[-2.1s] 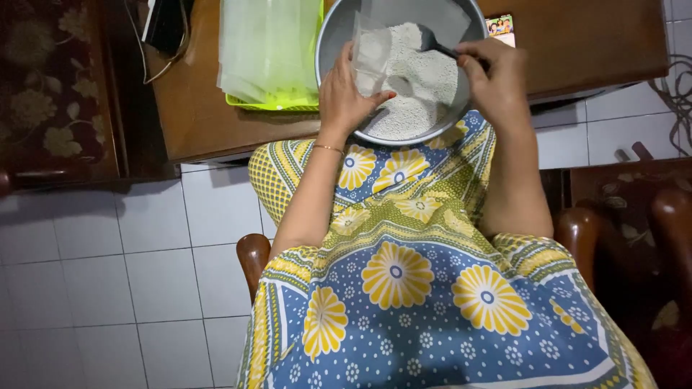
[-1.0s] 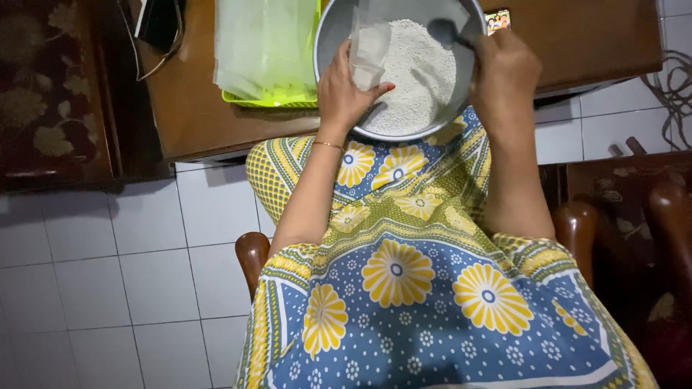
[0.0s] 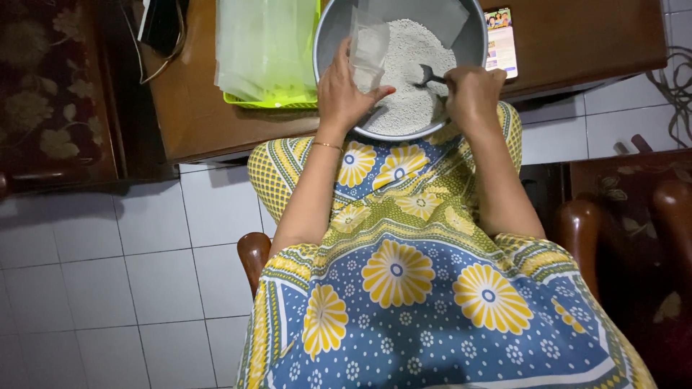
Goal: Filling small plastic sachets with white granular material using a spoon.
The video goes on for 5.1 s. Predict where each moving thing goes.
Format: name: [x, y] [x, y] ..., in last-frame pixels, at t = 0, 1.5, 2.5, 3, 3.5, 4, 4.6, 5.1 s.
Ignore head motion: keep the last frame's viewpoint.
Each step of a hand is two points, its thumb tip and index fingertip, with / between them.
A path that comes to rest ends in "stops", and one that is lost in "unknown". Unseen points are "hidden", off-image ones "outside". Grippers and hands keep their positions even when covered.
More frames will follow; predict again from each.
black plastic spoon: [436, 78] hidden [453, 56] [439, 68] [436, 65] [448, 31] [391, 34] [371, 45]
left hand: [395, 89]/[348, 39] [376, 88]/[364, 61] [391, 87]/[350, 37] [393, 86]/[350, 37] [393, 88]/[350, 36] [392, 87]/[350, 37] [394, 89]/[351, 36] [395, 86]/[355, 30]
right hand: [449, 87]/[445, 96] [412, 65]/[413, 74] [472, 59]/[465, 67] [476, 85]/[455, 94] [456, 69]/[447, 65] [477, 36]/[468, 30] [420, 44]/[419, 48] [403, 48]/[397, 53]

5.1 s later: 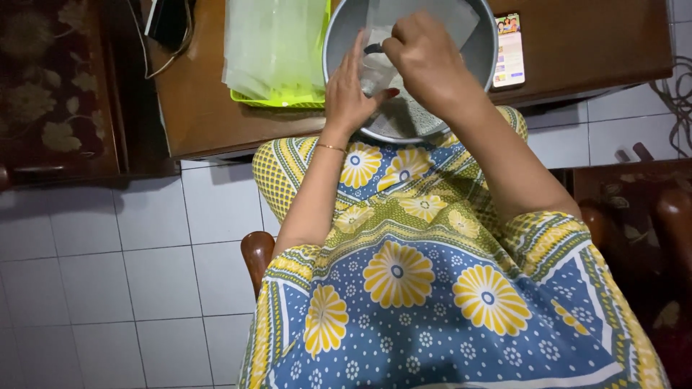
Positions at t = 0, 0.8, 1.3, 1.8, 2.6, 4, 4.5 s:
black plastic spoon: [377, 48] [453, 99] [442, 84] [431, 91] [422, 96] [439, 82] [451, 45]
right hand: [409, 51]/[404, 56] [482, 108]/[470, 91] [465, 98]/[463, 96] [456, 113]/[445, 111] [437, 106]/[431, 105] [454, 91]/[451, 83] [477, 54]/[471, 50]

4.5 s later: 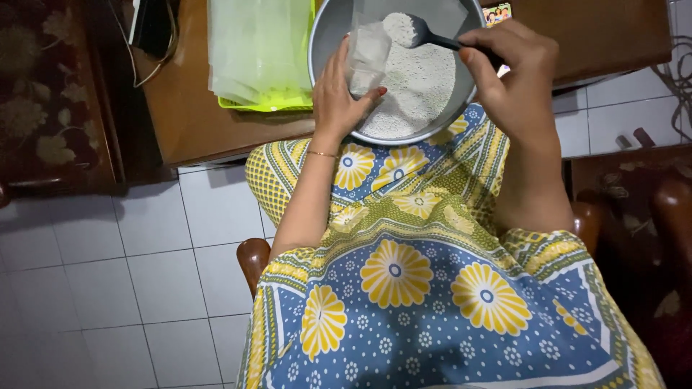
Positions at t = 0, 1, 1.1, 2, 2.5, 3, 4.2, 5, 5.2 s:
black plastic spoon: [439, 40] [438, 31] [457, 38] [426, 93] [440, 73] [419, 31] [443, 83] [432, 83] [442, 72]
right hand: [466, 48]/[460, 44] [464, 45]/[457, 35] [481, 51]/[475, 40] [437, 99]/[432, 96] [463, 77]/[459, 69] [439, 32]/[436, 30] [472, 102]/[460, 102] [453, 87]/[448, 83] [465, 77]/[459, 70]

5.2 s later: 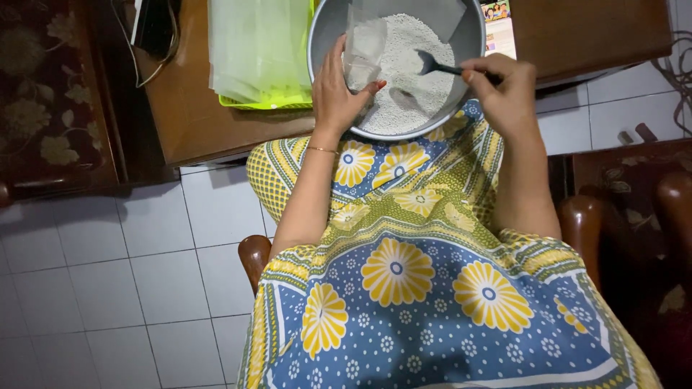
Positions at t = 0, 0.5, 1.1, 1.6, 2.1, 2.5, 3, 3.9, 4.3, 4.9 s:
black plastic spoon: [442, 68] [417, 27] [359, 45] [432, 22] [451, 66] [436, 85] [440, 74] [384, 34] [440, 25] [412, 86]
left hand: [385, 83]/[342, 37] [388, 82]/[340, 34] [389, 81]/[346, 34] [389, 83]/[345, 38] [386, 82]/[341, 38] [385, 81]/[341, 38] [384, 83]/[339, 38] [387, 82]/[342, 34] [375, 81]/[329, 31] [329, 42]/[321, 56]
right hand: [465, 73]/[459, 65] [434, 27]/[431, 24] [380, 48]/[383, 51] [457, 33]/[452, 22] [481, 81]/[468, 76] [453, 95]/[445, 96] [460, 75]/[455, 69] [416, 42]/[417, 49] [463, 40]/[455, 29] [433, 99]/[424, 89]

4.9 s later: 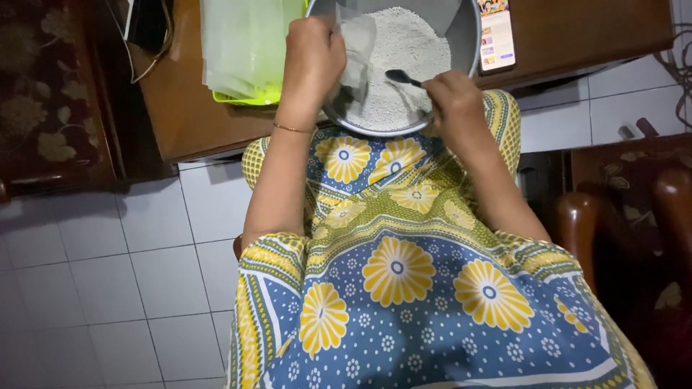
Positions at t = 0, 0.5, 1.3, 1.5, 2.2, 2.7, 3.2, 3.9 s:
black plastic spoon: [413, 82] [411, 74] [421, 73] [439, 59] [410, 19] [460, 30] [421, 68] [421, 81]
small clear plastic sachet: [356, 51] [368, 46] [360, 44] [368, 44] stops
left hand: [328, 37]/[320, 52] [343, 31]/[351, 36] [385, 78]/[347, 26] [385, 75]/[345, 15] [398, 79]/[357, 18] [391, 77]/[357, 19] [390, 77]/[354, 21] [390, 77]/[350, 20]
right hand: [435, 96]/[426, 86] [429, 89]/[422, 78] [441, 76]/[436, 68] [466, 65]/[457, 57] [449, 28]/[437, 31] [486, 47]/[477, 35] [441, 85]/[430, 70] [440, 84]/[433, 78]

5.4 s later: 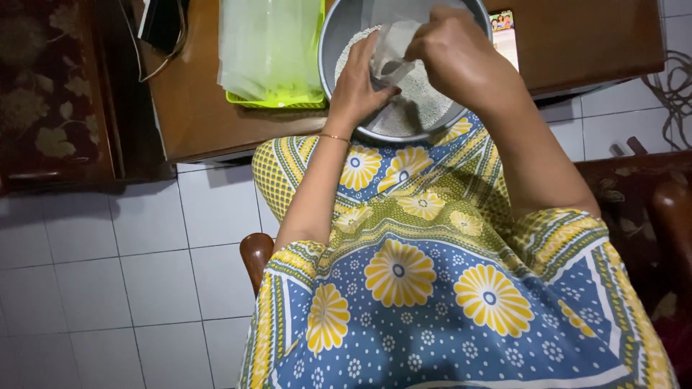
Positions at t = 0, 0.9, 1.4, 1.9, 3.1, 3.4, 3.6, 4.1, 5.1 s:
black plastic spoon: hidden [427, 71] [420, 79] [424, 70] [423, 74] [447, 53] [464, 35] [428, 32] [433, 37]
right hand: [442, 53]/[407, 55] [444, 93]/[440, 76] [436, 91]/[434, 83] [442, 97]/[438, 78] [444, 82]/[437, 76] [477, 67]/[468, 58] [496, 52]/[487, 42] [457, 44]/[451, 42] [442, 64]/[444, 44]

